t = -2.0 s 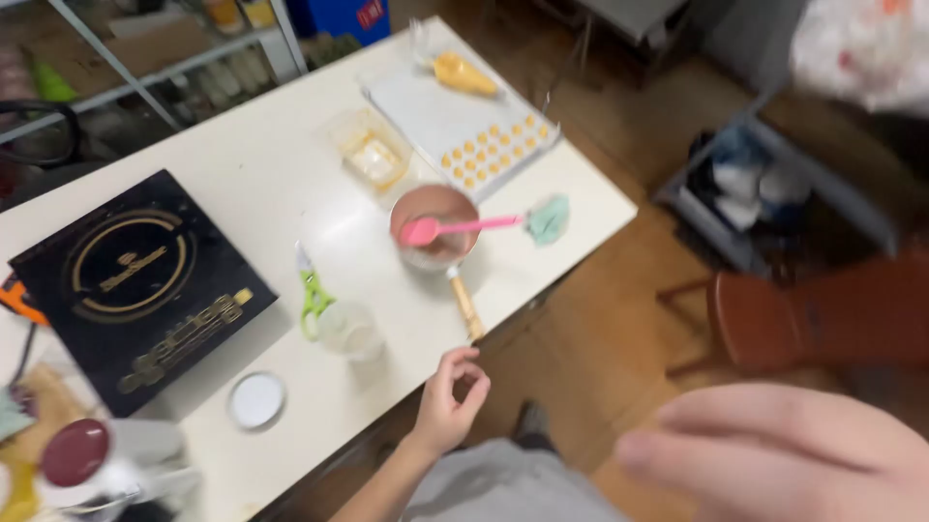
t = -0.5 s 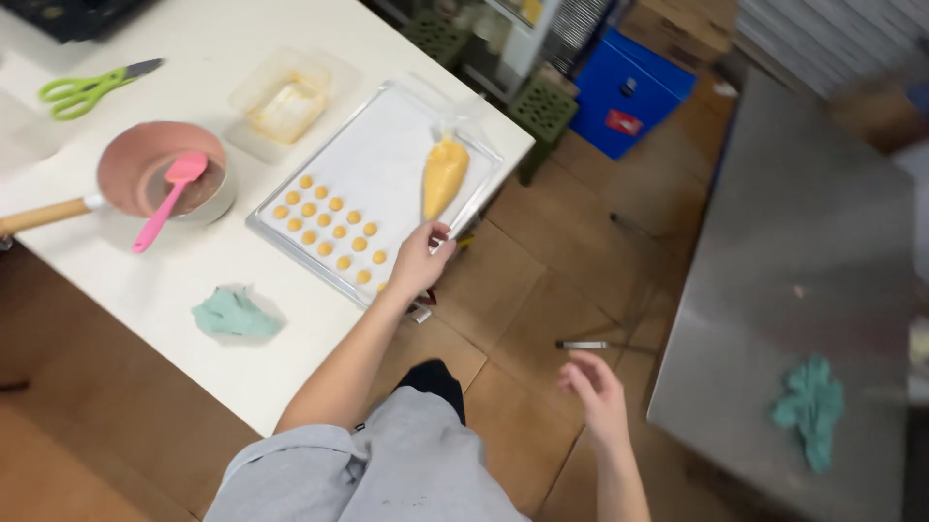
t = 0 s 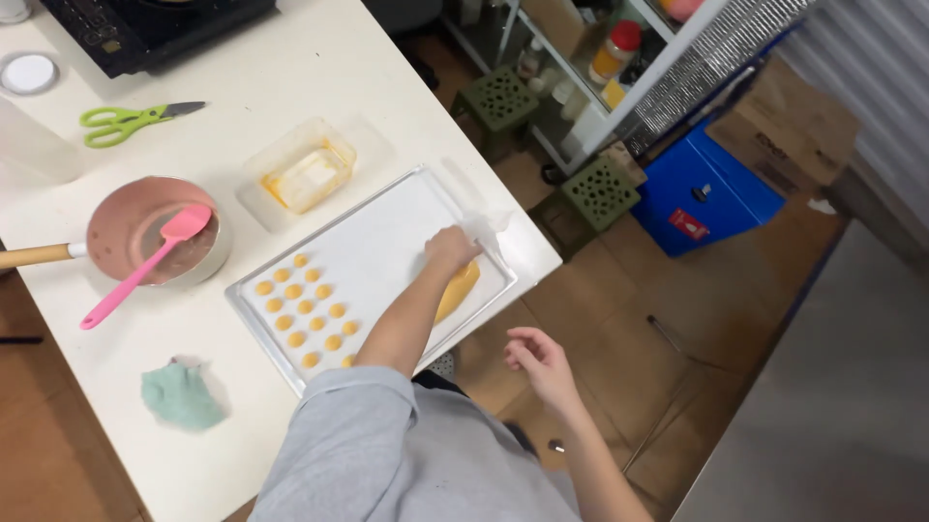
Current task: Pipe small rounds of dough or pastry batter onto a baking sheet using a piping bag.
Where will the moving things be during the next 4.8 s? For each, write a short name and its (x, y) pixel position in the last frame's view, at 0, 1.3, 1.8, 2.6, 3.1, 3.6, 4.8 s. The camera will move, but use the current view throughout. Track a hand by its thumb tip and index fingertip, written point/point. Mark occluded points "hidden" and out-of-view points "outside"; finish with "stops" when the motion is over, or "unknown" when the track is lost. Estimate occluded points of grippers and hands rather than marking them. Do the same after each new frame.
piping bag of yellow batter: (459, 281) (365, 292) (368, 291) (402, 285) (377, 371) (373, 359) (371, 360)
left hand: (483, 248)/(464, 250) (370, 107)/(371, 146) (382, 98)/(394, 159) (531, 200)/(530, 201) (400, 371)/(402, 318) (387, 334)/(391, 308) (387, 334)/(392, 299)
right hand: (517, 347)/(512, 338) (319, 232)/(318, 240) (340, 234)/(336, 230) (371, 218)/(400, 261) (342, 345)/(389, 352) (319, 370)/(375, 362) (302, 383)/(365, 369)

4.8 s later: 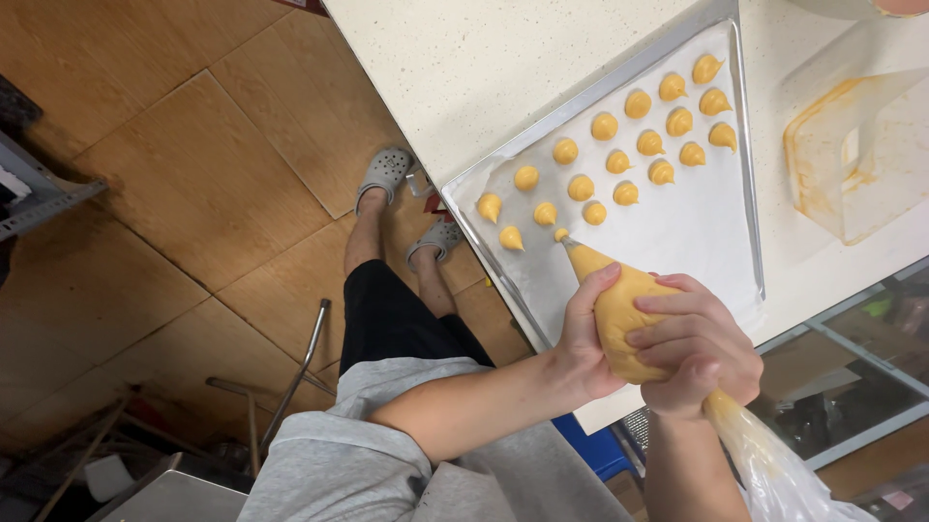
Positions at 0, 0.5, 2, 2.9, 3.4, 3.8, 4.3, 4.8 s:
piping bag of yellow batter: (633, 325) (633, 330) (599, 350) (576, 350) (574, 354) (576, 355) (578, 357) (634, 382)
left hand: (608, 265)/(665, 282) (611, 267)/(666, 287) (583, 290)/(615, 301) (564, 290)/(613, 308) (562, 290)/(618, 313) (565, 292)/(622, 314) (567, 292)/(624, 318) (598, 304)/(654, 328)
right hand: (717, 357)/(646, 352) (724, 372)/(651, 358) (672, 407)/(612, 386) (628, 401)/(586, 385) (629, 406)/(588, 393) (631, 416)/(592, 396) (633, 410)/(595, 395) (728, 452)/(662, 428)

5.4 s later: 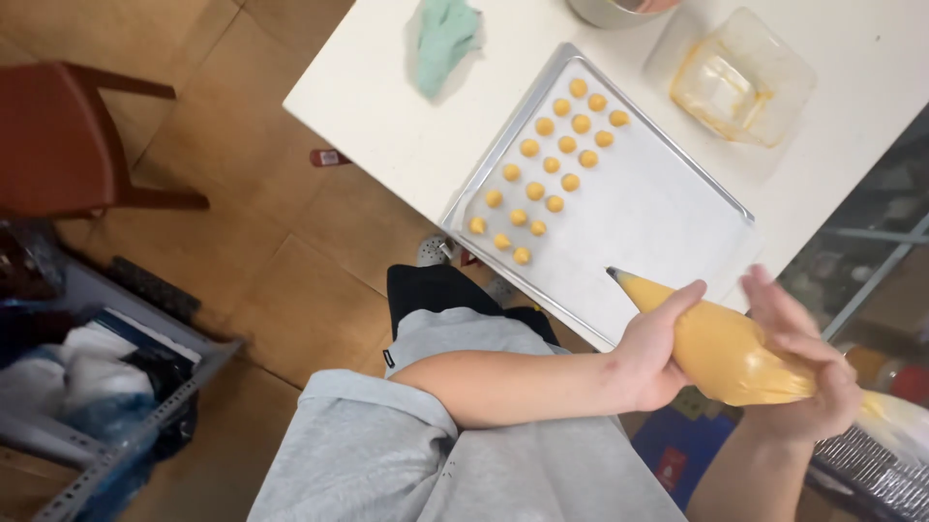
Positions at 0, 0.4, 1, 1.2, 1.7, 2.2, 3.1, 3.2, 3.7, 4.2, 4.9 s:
piping bag of yellow batter: (726, 355) (753, 275) (750, 175) (740, 166) (727, 153) (723, 151) (723, 164) (722, 167) (722, 171) (754, 202) (686, 190)
left hand: (694, 286)/(717, 305) (716, 216)/(741, 240) (692, 130)/(711, 140) (701, 130)/(721, 138) (690, 126)/(717, 130) (688, 127)/(713, 133) (686, 134)/(712, 139) (686, 136)/(713, 140) (684, 138)/(713, 142) (709, 151)/(741, 161) (648, 154)/(665, 163)
right hand: (840, 366)/(766, 342) (923, 288)/(823, 260) (896, 154)/(808, 185) (873, 131)/(785, 173) (851, 100)/(770, 149) (837, 93)/(762, 146) (846, 113)/(772, 155) (849, 118)/(771, 159) (854, 125)/(770, 165) (915, 173)/(821, 198) (799, 149)/(729, 189)

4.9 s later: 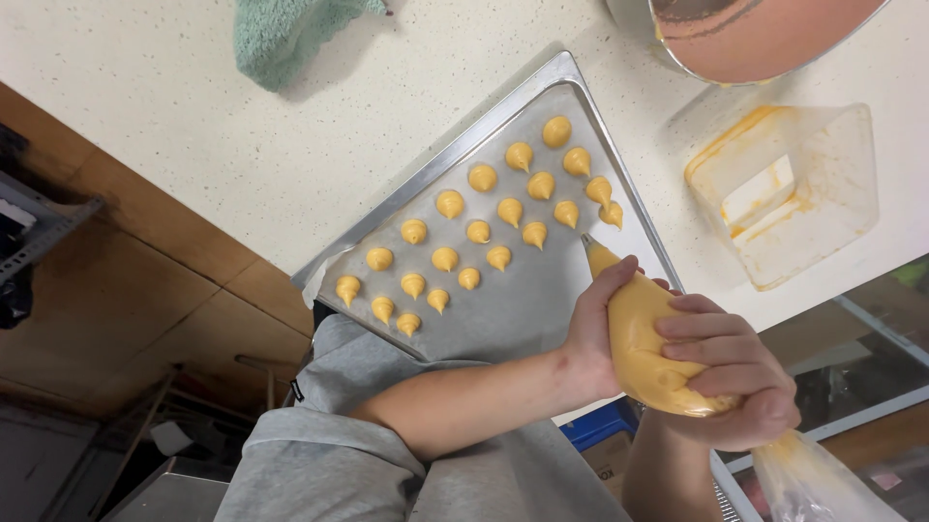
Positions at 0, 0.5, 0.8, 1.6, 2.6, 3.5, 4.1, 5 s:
piping bag of yellow batter: (649, 345) (649, 348) (650, 351) (647, 352) (609, 363) (612, 366) (611, 368) (616, 406)
left hand: (629, 260)/(644, 280) (629, 263)/(658, 291) (627, 264)/(672, 297) (623, 264)/(676, 296) (601, 283)/(610, 296) (596, 281)/(638, 310) (592, 283)/(640, 317) (592, 315)/(622, 339)
right hand: (785, 395)/(693, 382) (790, 397)/(699, 383) (791, 398)/(702, 381) (797, 405)/(706, 388) (716, 423)/(647, 402) (734, 422)/(655, 402) (734, 424)/(657, 406) (749, 489)/(668, 452)

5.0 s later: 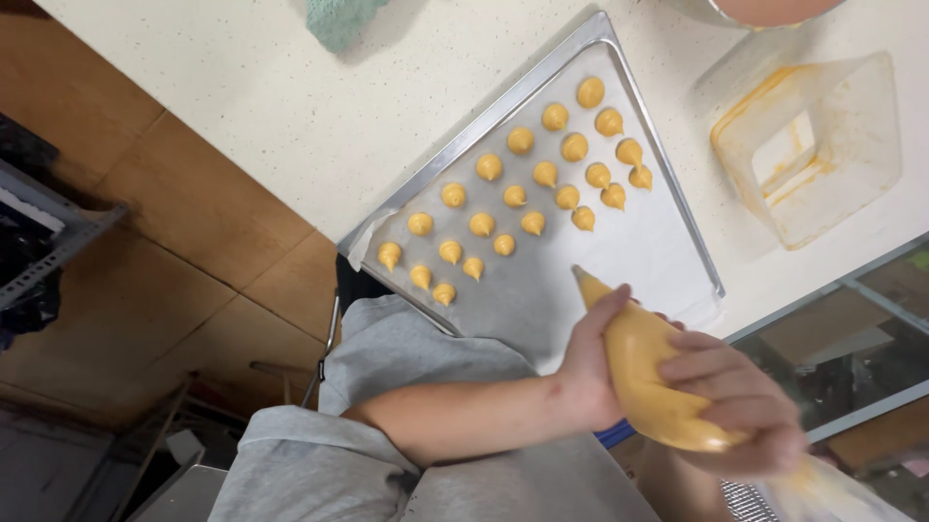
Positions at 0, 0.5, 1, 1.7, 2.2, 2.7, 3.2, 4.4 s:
piping bag of yellow batter: (650, 374) (607, 349) (605, 348) (609, 353) (610, 354) (617, 366) (655, 386) (611, 348)
left hand: (621, 289)/(652, 312) (597, 274)/(608, 290) (596, 274)/(617, 295) (594, 275)/(639, 303) (594, 276)/(644, 299) (601, 284)/(645, 314) (630, 311)/(651, 332) (610, 282)/(625, 300)
right hand: (797, 443)/(709, 415) (711, 407)/(648, 385) (706, 396)/(646, 382) (711, 400)/(649, 383) (713, 400)/(651, 386) (722, 427)/(656, 400) (739, 448)/(705, 396) (712, 413)/(638, 398)

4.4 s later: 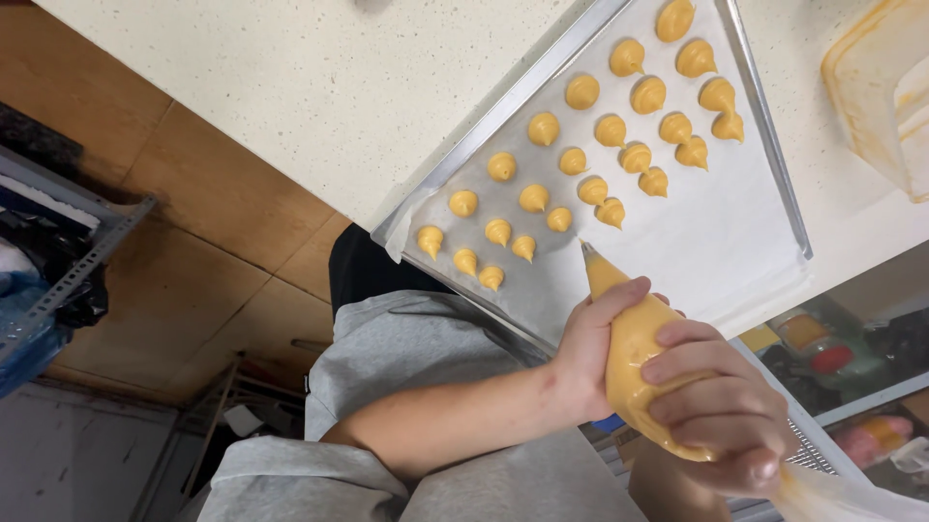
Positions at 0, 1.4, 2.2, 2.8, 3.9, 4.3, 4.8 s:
piping bag of yellow batter: (644, 362) (638, 360) (637, 360) (685, 406) (640, 372) stops
left hand: (640, 281)/(659, 302) (627, 278)/(664, 307) (627, 279)/(665, 307) (665, 304)/(679, 322) (629, 293)/(658, 317) (623, 295)/(669, 321) (622, 294)/(672, 319)
right hand: (782, 455)/(680, 427) (769, 432)/(677, 412) (769, 425)/(680, 411) (840, 507)/(737, 467) (771, 449)/(680, 425) (763, 450)/(679, 427) (760, 447)/(679, 425)

